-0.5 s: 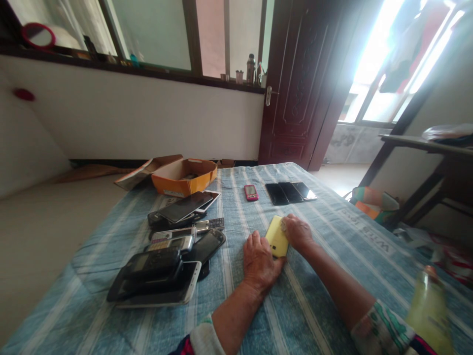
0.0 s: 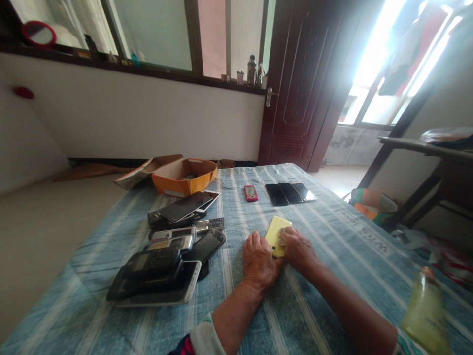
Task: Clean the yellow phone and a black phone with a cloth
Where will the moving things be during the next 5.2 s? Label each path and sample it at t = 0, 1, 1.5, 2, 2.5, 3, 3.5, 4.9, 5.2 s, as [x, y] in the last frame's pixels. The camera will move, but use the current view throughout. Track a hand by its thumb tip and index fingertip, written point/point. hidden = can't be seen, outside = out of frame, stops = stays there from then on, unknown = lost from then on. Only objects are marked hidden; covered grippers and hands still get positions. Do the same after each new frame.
small grayish cleaning cloth: [282, 240] [280, 239] [281, 221] hidden hidden hidden [284, 224] [282, 220] [266, 222]
right hand: [286, 241]/[280, 242] [281, 241]/[279, 247] [284, 225]/[278, 228] [278, 221]/[272, 223] [274, 224]/[267, 226] [275, 222]/[268, 223] [289, 225]/[281, 225] [286, 223]/[279, 222] [271, 222]/[265, 224]

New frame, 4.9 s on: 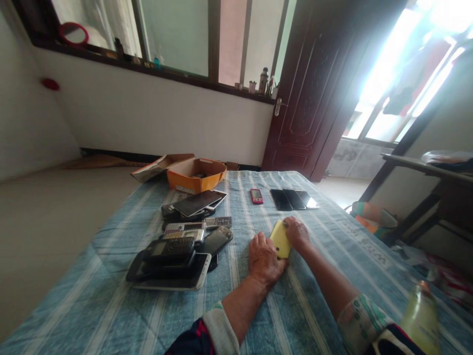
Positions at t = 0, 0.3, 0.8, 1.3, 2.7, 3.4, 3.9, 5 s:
small grayish cleaning cloth: [285, 224] [270, 224] [271, 233] hidden [293, 232] [275, 221] [279, 238] [283, 242]
left hand: [285, 260]/[271, 244] [286, 260]/[270, 244] [285, 259]/[270, 242] [282, 259]/[266, 233] [285, 261]/[276, 241] stops
right hand: [290, 227]/[282, 226] [276, 224]/[269, 226] [274, 234]/[267, 237] [271, 239]/[267, 246] [296, 232]/[288, 230] [282, 223]/[273, 222] [285, 241]/[276, 240] [289, 248]/[277, 246]

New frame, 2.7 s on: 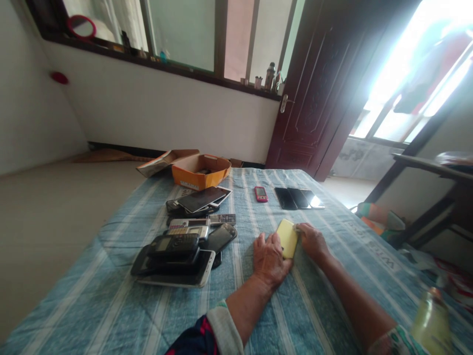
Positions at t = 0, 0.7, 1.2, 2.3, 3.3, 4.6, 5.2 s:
small grayish cleaning cloth: [298, 231] [280, 219] [284, 237] [287, 242] [289, 238] [287, 234] [278, 228]
right hand: [301, 231]/[292, 229] [286, 221]/[277, 221] [289, 240]/[280, 239] [293, 248]/[281, 244] [292, 242]/[282, 241] [291, 237]/[282, 237] [281, 228]/[275, 230]

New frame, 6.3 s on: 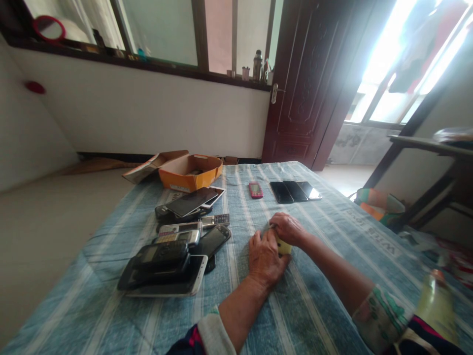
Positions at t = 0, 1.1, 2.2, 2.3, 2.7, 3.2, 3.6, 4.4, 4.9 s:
yellow phone: [283, 243] [283, 233] [282, 233] [282, 234] [283, 230] stops
small grayish cleaning cloth: [271, 226] [289, 231] [286, 222] [286, 224] [283, 242] [282, 239] [281, 246] [273, 240] [268, 237]
left hand: [287, 254]/[276, 235] [287, 254]/[277, 237] [287, 255]/[275, 237] [286, 254]/[275, 236] [283, 251]/[274, 234] [282, 252]/[272, 230] [280, 256]/[276, 238] [271, 256]/[271, 228] [268, 254]/[270, 228]
right hand: [277, 226]/[270, 229] [292, 235]/[285, 234] [290, 221]/[282, 220] [289, 228]/[280, 225] [290, 252]/[276, 245] [288, 246]/[279, 247] [287, 252]/[278, 255] [269, 246]/[266, 250] [269, 245]/[265, 248]

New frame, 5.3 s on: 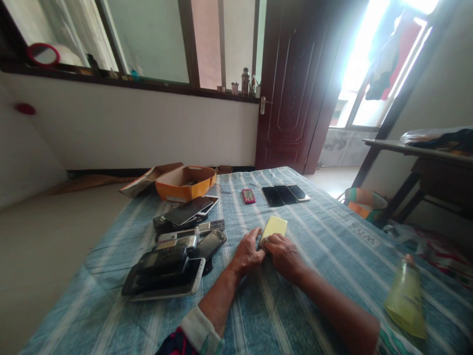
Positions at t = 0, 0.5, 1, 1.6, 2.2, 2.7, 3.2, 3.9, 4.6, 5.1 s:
small grayish cleaning cloth: [264, 243] [265, 242] [260, 237] [261, 235] [263, 233] [265, 235] [263, 238] [262, 239] [261, 240] [267, 230]
left hand: [261, 252]/[264, 230] [265, 249]/[269, 240] [255, 240]/[260, 229] [259, 240]/[263, 230] [260, 242]/[263, 231] [262, 239]/[263, 231] [262, 238]/[262, 230] [259, 233]/[258, 227] [261, 235]/[260, 229] [261, 238]/[261, 231]
right hand: [268, 249]/[264, 253] [271, 249]/[265, 252] [261, 244]/[257, 247] [265, 235]/[261, 238] [267, 232]/[263, 235] [266, 240]/[263, 242] [266, 246]/[259, 246] [260, 245]/[253, 244] [266, 246]/[259, 248] [271, 234]/[266, 235]

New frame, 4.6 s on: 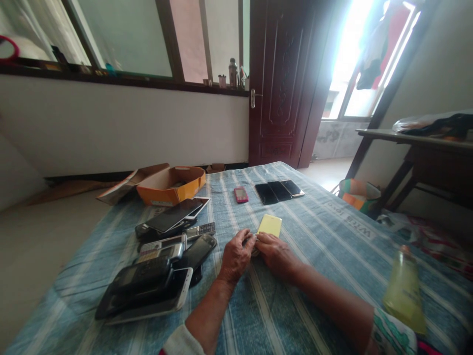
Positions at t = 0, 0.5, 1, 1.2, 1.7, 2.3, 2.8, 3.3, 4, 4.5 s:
yellow phone: [269, 230] [268, 237] [268, 236] [268, 235] [268, 233] [269, 233] [270, 238] [265, 247] [267, 255] [264, 257]
small grayish cleaning cloth: [255, 243] [261, 231] [271, 221] [271, 233] [269, 237] [284, 225] [287, 225] [288, 227] [270, 247] [252, 241]
left hand: [254, 237]/[253, 231] [254, 240]/[254, 232] [257, 246]/[255, 233] [258, 249]/[258, 236] [254, 245]/[256, 233] [261, 238]/[260, 221] [281, 228]/[282, 224] [268, 225]/[256, 228] [260, 263]/[256, 237] [262, 263]/[252, 230]
right hand: [260, 249]/[253, 251] [265, 235]/[261, 236] [273, 224]/[269, 226] [275, 238]/[268, 236] [272, 243]/[265, 242] [288, 230]/[283, 232] [294, 229]/[287, 231] [293, 229]/[286, 230] [275, 249]/[270, 255] [257, 244]/[250, 246]

